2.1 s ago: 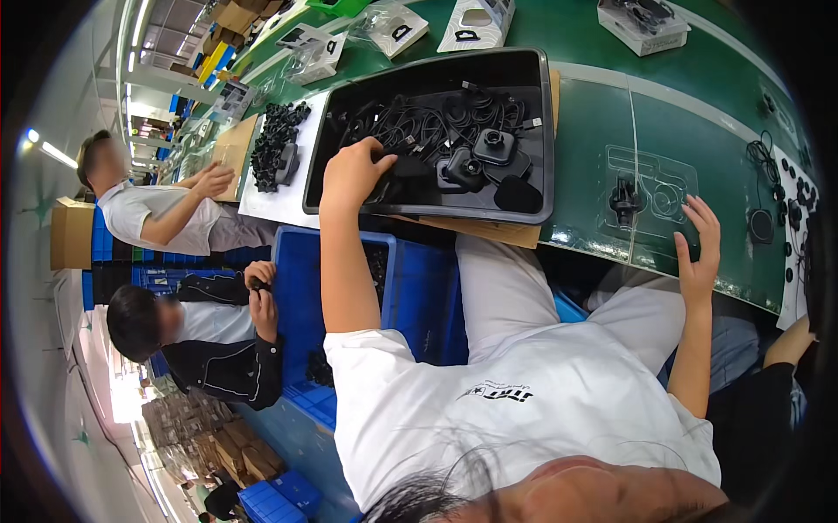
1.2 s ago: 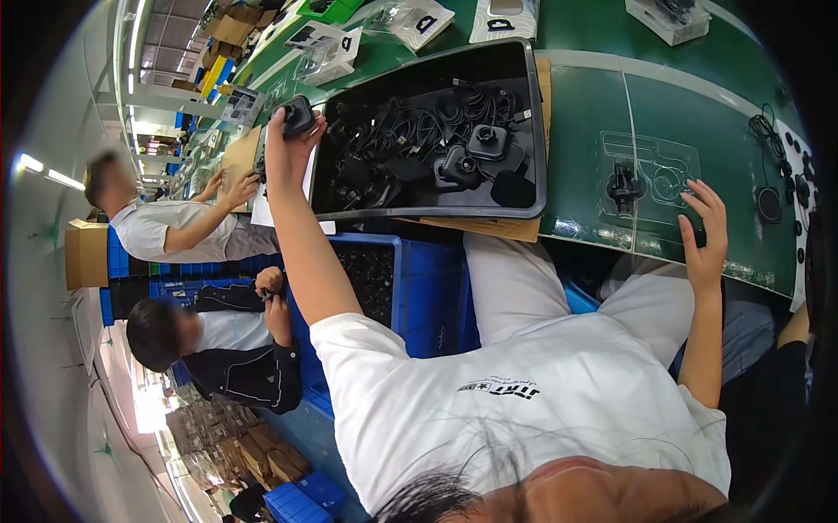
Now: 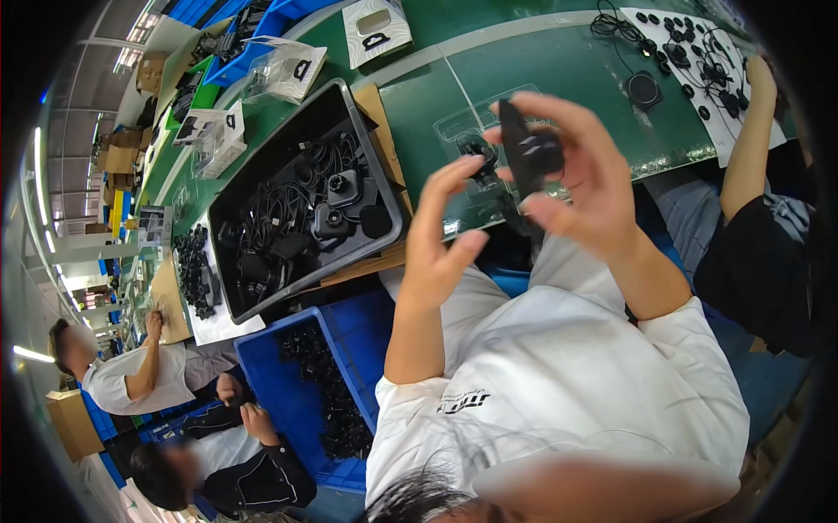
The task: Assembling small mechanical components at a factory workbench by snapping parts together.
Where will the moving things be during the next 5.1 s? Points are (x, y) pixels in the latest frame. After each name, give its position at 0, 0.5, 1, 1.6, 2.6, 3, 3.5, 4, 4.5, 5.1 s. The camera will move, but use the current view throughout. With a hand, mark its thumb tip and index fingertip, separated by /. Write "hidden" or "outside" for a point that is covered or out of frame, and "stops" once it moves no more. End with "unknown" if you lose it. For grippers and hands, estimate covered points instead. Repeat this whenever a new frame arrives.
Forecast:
black webcam with coiled cable: (526, 150) (549, 127) (526, 115) (519, 114) (514, 129) (510, 129) (514, 129) stops
left hand: (482, 226)/(476, 170) (473, 157)/(455, 122) (464, 130)/(453, 100) (473, 109)/(469, 82) (488, 131)/(474, 84) (486, 130)/(456, 75) (496, 129)/(457, 76) (469, 127)/(461, 107) (463, 121)/(456, 100) (464, 115)/(457, 100)
right hand: (523, 219)/(506, 117) (553, 151)/(546, 106) (543, 172)/(525, 116) (537, 173)/(519, 119) (498, 116)/(491, 107) (492, 120)/(488, 115) (490, 120)/(487, 119) (491, 110)/(489, 107) stops

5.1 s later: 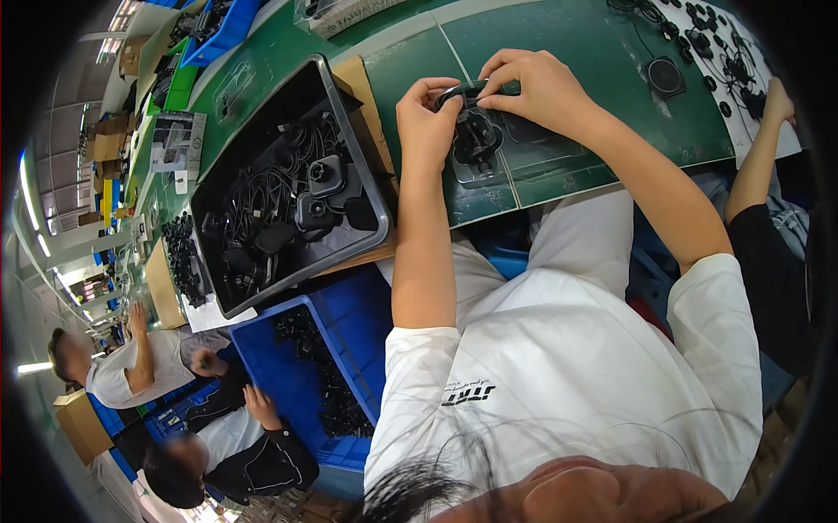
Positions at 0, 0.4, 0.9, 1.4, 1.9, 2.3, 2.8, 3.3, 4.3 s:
clear plastic tray with black mount: (508, 137) (508, 137) (508, 137) (508, 137) (458, 88) (402, 15) outside outside outside
black webcam with coiled cable: (526, 124) (527, 123) (532, 113) (519, 111) (492, 72) (430, 1) outside outside outside
left hand: (461, 100)/(454, 82) (455, 99)/(447, 82) (458, 92)/(447, 81) (432, 101)/(420, 85) (439, 139)/(405, 102) (431, 144)/(397, 109) (478, 111)/(452, 77) (497, 96)/(477, 68) (486, 106)/(469, 79)
right hand: (488, 100)/(489, 94) (493, 97)/(493, 83) (484, 101)/(482, 90) (544, 131)/(546, 73) (548, 92)/(540, 64) (453, 6)/outside outside outside outside

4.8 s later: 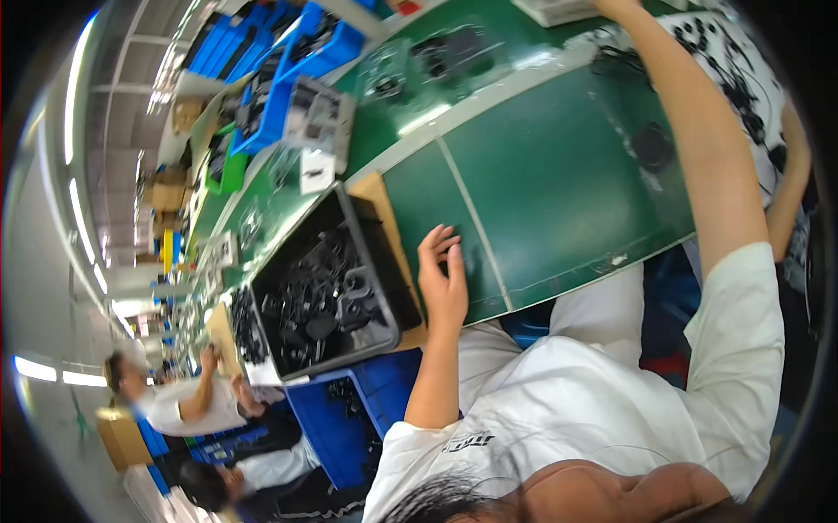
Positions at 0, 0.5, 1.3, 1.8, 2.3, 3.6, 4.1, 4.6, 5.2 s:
black webcam with coiled cable: hidden hidden hidden hidden (176, 359) (553, 332) (570, 324) (536, 368) (538, 377)
left hand: (436, 262)/(419, 244) (426, 322)/(418, 305) (227, 370)/(228, 361) (221, 342)/(220, 342) (149, 457)/(149, 447) (519, 362)/(527, 338) (522, 381)/(527, 365) (532, 387)/(540, 374) (533, 383)/(534, 374)

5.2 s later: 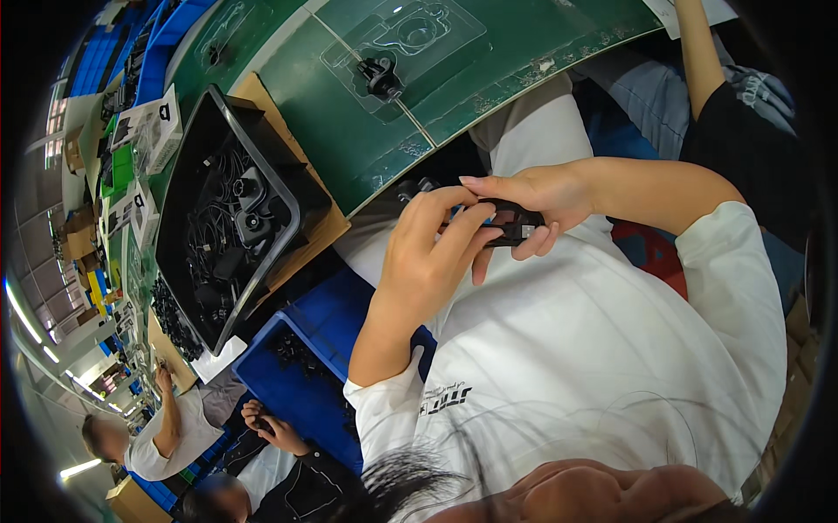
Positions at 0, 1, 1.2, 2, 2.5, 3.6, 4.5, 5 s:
black webcam with coiled cable: (491, 216) (471, 203) (483, 188) (480, 169) (443, 199) (472, 180) (457, 9) outside
left hand: (485, 226)/(484, 210) (470, 227)/(473, 213) (485, 238)/(485, 222) (480, 217)/(481, 209) (452, 238)/(424, 191) (354, 183)/(409, 164) (378, 97)/(389, 108) (330, 48)/(310, 49)
right hand: (462, 171)/(479, 247) (450, 183)/(452, 227) (451, 178)/(453, 207) (466, 189)/(488, 202) (440, 257)/(446, 230) (476, 183)/(415, 157) (447, 37)/(417, 29) (417, 11)/outside

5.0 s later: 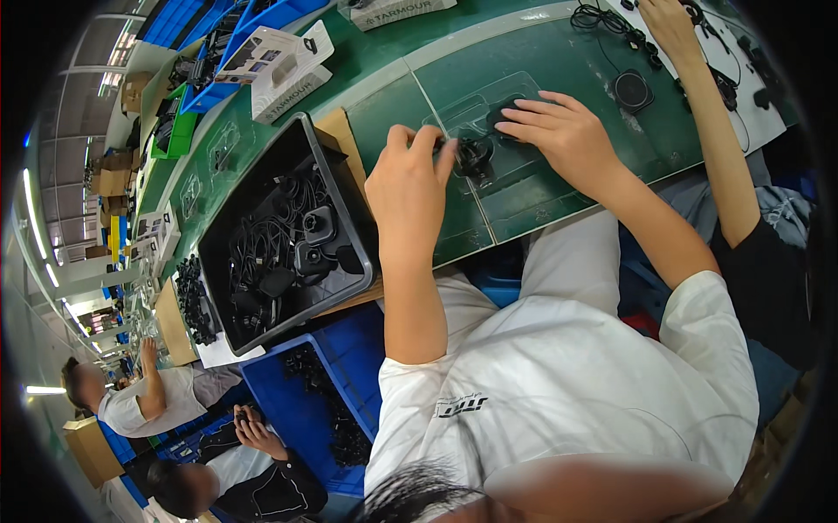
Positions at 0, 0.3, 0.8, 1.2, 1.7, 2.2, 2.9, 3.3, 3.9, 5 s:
black webcam with coiled cable: (508, 118) (510, 114) (507, 105) (513, 108) (513, 127) (504, 128) (509, 114) (525, 112) hidden (520, 129)
left hand: (446, 149)/(429, 144) (445, 171)/(428, 159) (459, 136)/(445, 113) (456, 112)/(464, 88) (490, 131)/(470, 84) (502, 131)/(470, 73) (446, 110)/(446, 95) (464, 100)/(467, 90) (485, 113)/(483, 101) (453, 110)/(452, 107)
right hand: (522, 136)/(510, 117) (520, 158)/(508, 121) (519, 176)/(503, 120) (526, 181)/(512, 126) (514, 140)/(505, 115) (483, 119)/(484, 116) (484, 105)/(487, 102) (502, 95)/(507, 91) (508, 114)/(516, 109) (472, 113)/(479, 101)

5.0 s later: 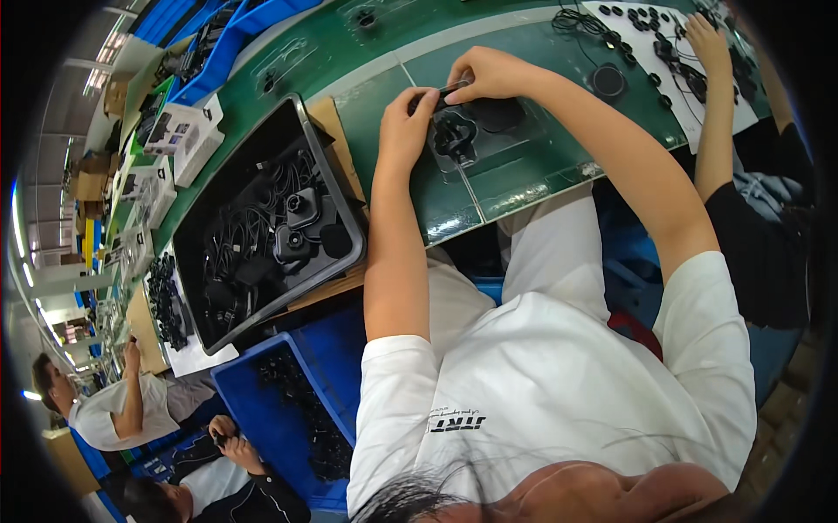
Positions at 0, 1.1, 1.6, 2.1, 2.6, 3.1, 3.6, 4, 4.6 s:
clear plastic tray with black mount: (482, 128) (482, 128) (482, 128) (500, 92) (468, 75) (411, 13) (311, 18) stops
black webcam with coiled cable: (498, 114) (505, 108) (511, 111) (522, 82) (489, 62) (421, 8) (334, 5) stops
clear plastic tray with black mount: (280, 71) (280, 71) (280, 71) (375, 9) (372, 12) (432, 126) (443, 155) (483, 153) (474, 158)
black webcam with coiled cable: (301, 207) (301, 207) (301, 207) (301, 207) (301, 207) (301, 207) (301, 207) (301, 207) (294, 230)
left hand: (434, 97)/(434, 96) (450, 102)/(450, 97) (426, 93)/(429, 94) (403, 25)/(389, 20) (367, 33)/(360, 25) (409, 219)/(403, 188) (452, 244)/(451, 217) (253, 242)/(250, 229) (249, 188)/(243, 195)
right hand: (452, 102)/(459, 91) (519, 144)/(502, 110) (509, 164)/(498, 124) (514, 128)/(509, 95) (483, 102)/(473, 82) (431, 24)/(420, 1) (475, 182)/(453, 143) (497, 191)/(484, 162) (498, 183)/(486, 162)

